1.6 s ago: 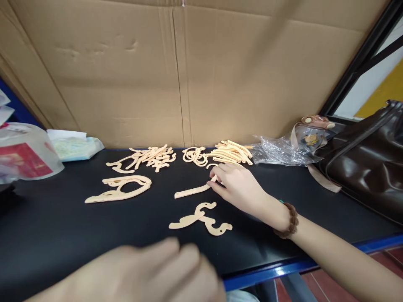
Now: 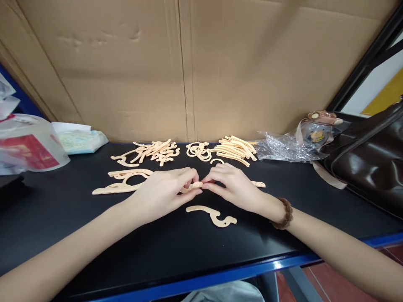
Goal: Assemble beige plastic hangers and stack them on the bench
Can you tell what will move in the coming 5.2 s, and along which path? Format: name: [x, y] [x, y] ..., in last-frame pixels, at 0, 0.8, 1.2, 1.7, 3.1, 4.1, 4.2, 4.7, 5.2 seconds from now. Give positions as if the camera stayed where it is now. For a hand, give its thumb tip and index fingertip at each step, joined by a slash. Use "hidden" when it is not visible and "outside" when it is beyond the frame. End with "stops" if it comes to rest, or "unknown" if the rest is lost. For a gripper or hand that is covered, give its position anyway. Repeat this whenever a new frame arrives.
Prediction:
beige notched hanger end piece: [194, 185] [175, 169] [177, 179] [174, 181] [173, 183] [172, 184] [172, 184] [171, 183] [190, 176]
left hand: [199, 190]/[191, 189] [193, 181]/[170, 177] [193, 193]/[170, 188] [191, 190]/[170, 190] [190, 189]/[168, 192] [188, 185]/[171, 194] [187, 185]/[173, 188] [183, 187]/[184, 178] [180, 171]/[184, 164]

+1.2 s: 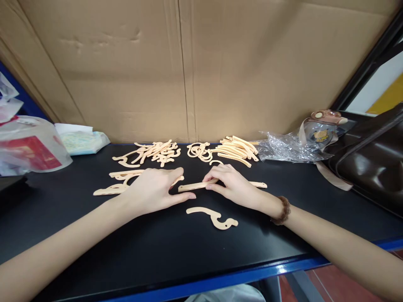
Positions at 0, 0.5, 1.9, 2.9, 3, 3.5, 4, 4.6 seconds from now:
beige notched hanger end piece: [177, 180] [174, 182] [173, 184] [172, 185] [172, 185] [171, 184] [190, 177] [188, 180]
left hand: [193, 195]/[170, 189] [191, 191]/[170, 191] [190, 190]/[168, 193] [188, 186]/[171, 195] [187, 186]/[173, 189] [183, 188]/[184, 179] [180, 172]/[184, 165] [189, 191]/[190, 179]

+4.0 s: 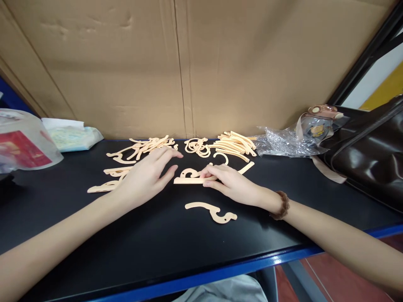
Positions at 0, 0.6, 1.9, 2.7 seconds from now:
beige hanger body with hook: [213, 179] [211, 182] [207, 186] [205, 196]
left hand: [178, 168]/[182, 160] [188, 187]/[189, 175] [172, 173]/[183, 173] [174, 176]/[187, 177]
right hand: [204, 182]/[203, 183] [203, 181]/[205, 177] [207, 175]/[210, 180] [210, 172]/[214, 176]

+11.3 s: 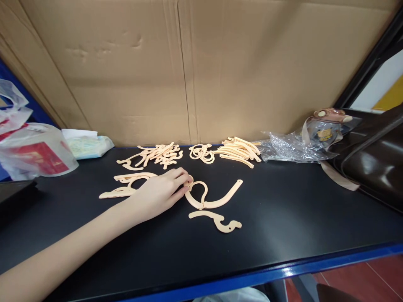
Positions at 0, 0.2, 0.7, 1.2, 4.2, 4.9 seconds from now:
beige hanger body with hook: [203, 205] [204, 205] [204, 204] [201, 199] [192, 201] [201, 198]
beige notched hanger end piece: [217, 220] [217, 220] [217, 220] [216, 220] [217, 218] [236, 206]
left hand: [189, 186]/[193, 184] [189, 186]/[193, 185] [189, 186]/[192, 185] [187, 179]/[189, 180] [184, 184]/[197, 178] [210, 199]/[212, 197]

